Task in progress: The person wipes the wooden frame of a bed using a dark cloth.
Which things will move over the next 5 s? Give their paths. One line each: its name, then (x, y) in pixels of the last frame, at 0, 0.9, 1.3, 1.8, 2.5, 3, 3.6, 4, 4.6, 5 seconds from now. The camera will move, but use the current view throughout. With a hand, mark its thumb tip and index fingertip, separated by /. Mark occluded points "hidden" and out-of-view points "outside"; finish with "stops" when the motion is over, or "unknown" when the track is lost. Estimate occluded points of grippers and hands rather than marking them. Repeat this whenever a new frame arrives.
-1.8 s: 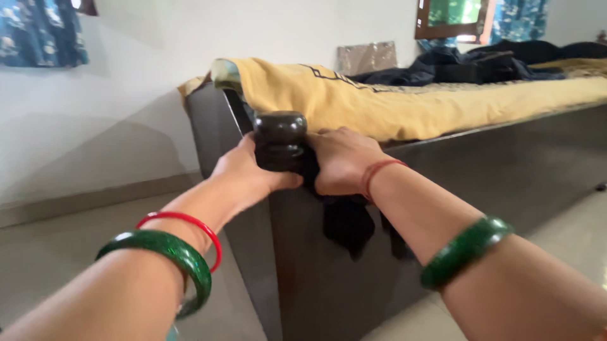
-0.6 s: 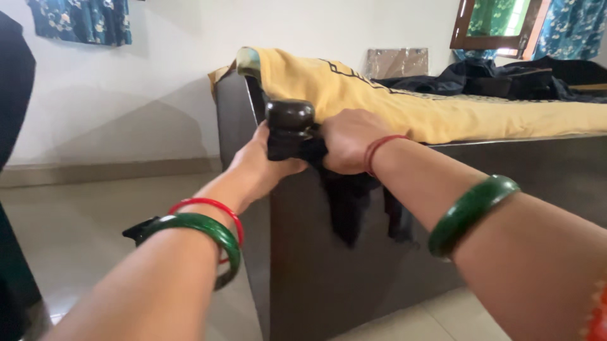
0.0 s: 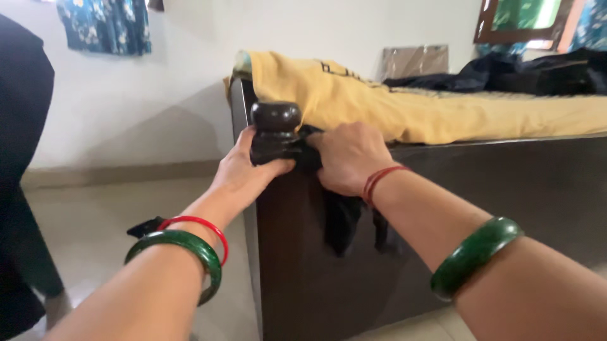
dark cloth: (337, 197) (340, 201) (342, 197) (363, 188) (346, 175) (343, 180) (344, 202) (344, 198) (356, 205) (353, 208)
left hand: (290, 162)/(262, 126) (291, 176)/(251, 107) (257, 194)/(268, 124) (250, 187)/(260, 130) (299, 188)/(279, 138) (313, 185)/(284, 148) (291, 203)/(274, 151) (289, 199)/(276, 144) (287, 204)/(279, 144) (300, 202)/(280, 145)
right hand: (326, 170)/(315, 144) (328, 174)/(309, 151) (337, 172)/(310, 137) (371, 168)/(336, 135) (354, 173)/(343, 138) (346, 170)/(337, 148) (347, 174)/(335, 146) (347, 181)/(335, 139) stops

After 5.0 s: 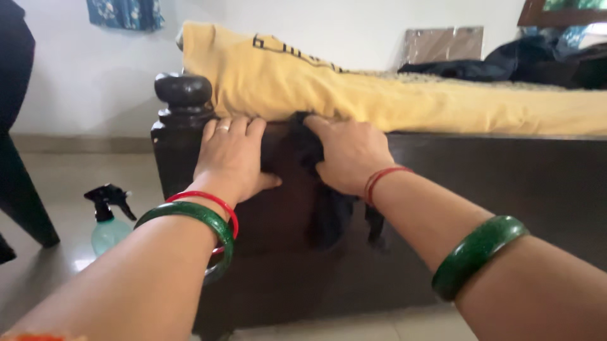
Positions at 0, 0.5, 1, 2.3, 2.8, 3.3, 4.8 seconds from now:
dark cloth: (327, 192) (325, 194) (322, 187) hidden (274, 302) (200, 264) (206, 318)
left hand: (276, 183)/(259, 123) (283, 188)/(266, 132) (266, 236)/(273, 177) (174, 278)/(199, 274) (182, 286)/(193, 277) (142, 299)/(198, 287) (157, 326)/(184, 328)
right hand: (324, 164)/(311, 119) (326, 165)/(316, 124) (328, 172)/(319, 129) unknown

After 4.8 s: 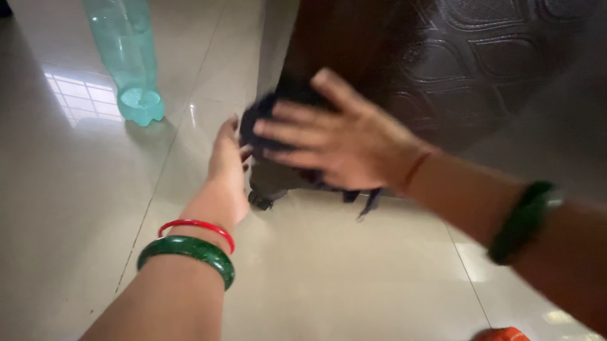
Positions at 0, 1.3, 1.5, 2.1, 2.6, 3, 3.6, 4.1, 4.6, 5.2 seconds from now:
dark cloth: (299, 128) (363, 130) (378, 163) outside outside (508, 64) outside (603, 60) outside outside
left hand: (233, 118)/(256, 132) (254, 120)/(260, 129) (258, 111)/(260, 118) (397, 88)/outside (395, 100)/outside (398, 103)/outside (397, 103)/(430, 14) (403, 101)/outside (419, 39)/outside outside
right hand: (321, 177)/(272, 154) (355, 179)/(323, 140) (378, 191)/(341, 175) (506, 17)/outside (466, 62)/outside (481, 130)/(488, 40) (508, 11)/outside outside outside outside

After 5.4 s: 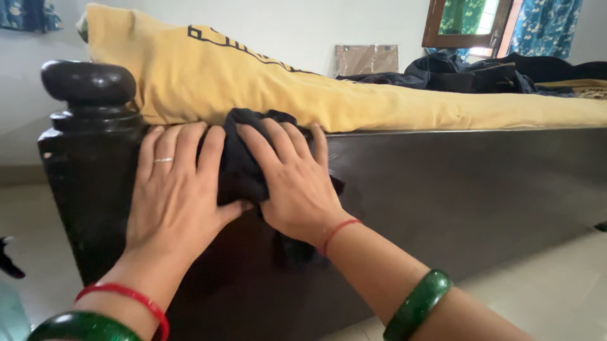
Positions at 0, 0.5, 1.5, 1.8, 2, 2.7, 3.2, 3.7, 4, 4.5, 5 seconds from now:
dark cloth: (258, 166) (352, 190) (345, 201) (371, 213) (316, 223) (356, 254) (316, 296) outside outside (279, 325) outside
left hand: (244, 202)/(218, 127) (254, 199)/(217, 123) (241, 247)/(218, 177) (251, 256)/(236, 194) (239, 254)/(236, 199) (229, 308)/(229, 247) outside outside outside outside outside
right hand: (257, 194)/(245, 125) (350, 192)/(378, 135) (354, 197)/(362, 144) (391, 193)/(406, 174) (318, 228)/(351, 188) (352, 243)/(385, 203) (334, 262)/(293, 268) (209, 302)/(148, 334) (263, 309)/(210, 311) (322, 297)/(280, 300) (273, 328)/(212, 336)

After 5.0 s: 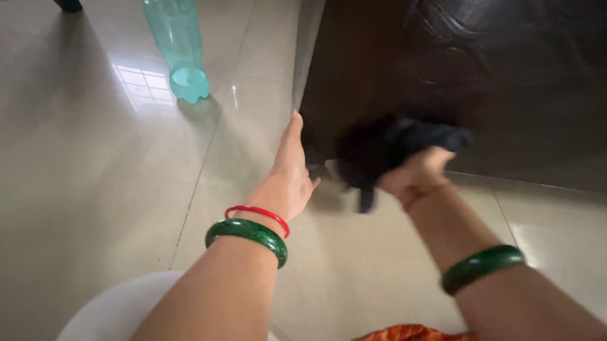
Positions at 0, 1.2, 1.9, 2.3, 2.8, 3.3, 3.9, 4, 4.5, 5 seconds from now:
dark cloth: (391, 150) (398, 157) (485, 178) outside outside (574, 139) outside outside outside outside
left hand: (294, 114)/(293, 132) (302, 127)/(296, 151) (507, 147)/(487, 130) outside outside (577, 149)/outside outside outside outside outside
right hand: (464, 128)/(386, 106) (436, 136)/(393, 124) (533, 138)/(494, 137) outside/(591, 176) outside outside/(598, 191) outside/(585, 191) outside/(590, 189) outside/(584, 209) outside/(587, 199)

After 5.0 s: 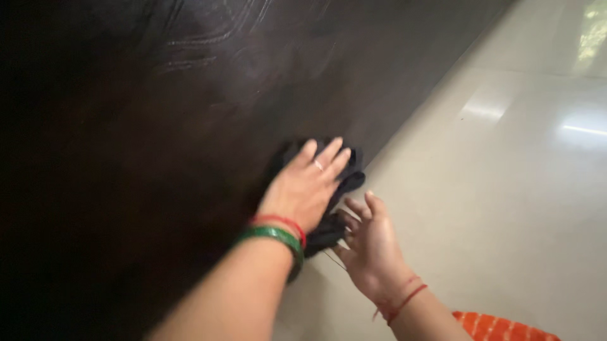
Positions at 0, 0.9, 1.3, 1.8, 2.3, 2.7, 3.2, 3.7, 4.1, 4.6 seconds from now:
dark cloth: (327, 189) (310, 101) (297, 152) (241, 158) (237, 153) (216, 131) (229, 136) outside outside (254, 48)
left hand: (327, 188)/(332, 166) (318, 100)/(329, 78) (299, 149)/(309, 129) (239, 153)/(265, 123) (235, 149)/(254, 122) (203, 125)/(221, 87) (115, 61)/(102, 35) (36, 244)/outside (26, 280)/outside (15, 281)/outside
right hand: (370, 194)/(343, 197) (378, 179)/(342, 184) (376, 183)/(335, 183) (395, 176)/(344, 174) (388, 169)/(350, 174) (321, 79)/(293, 81) (212, 87)/(209, 61) (14, 117)/outside (17, 215)/outside (249, 1)/outside

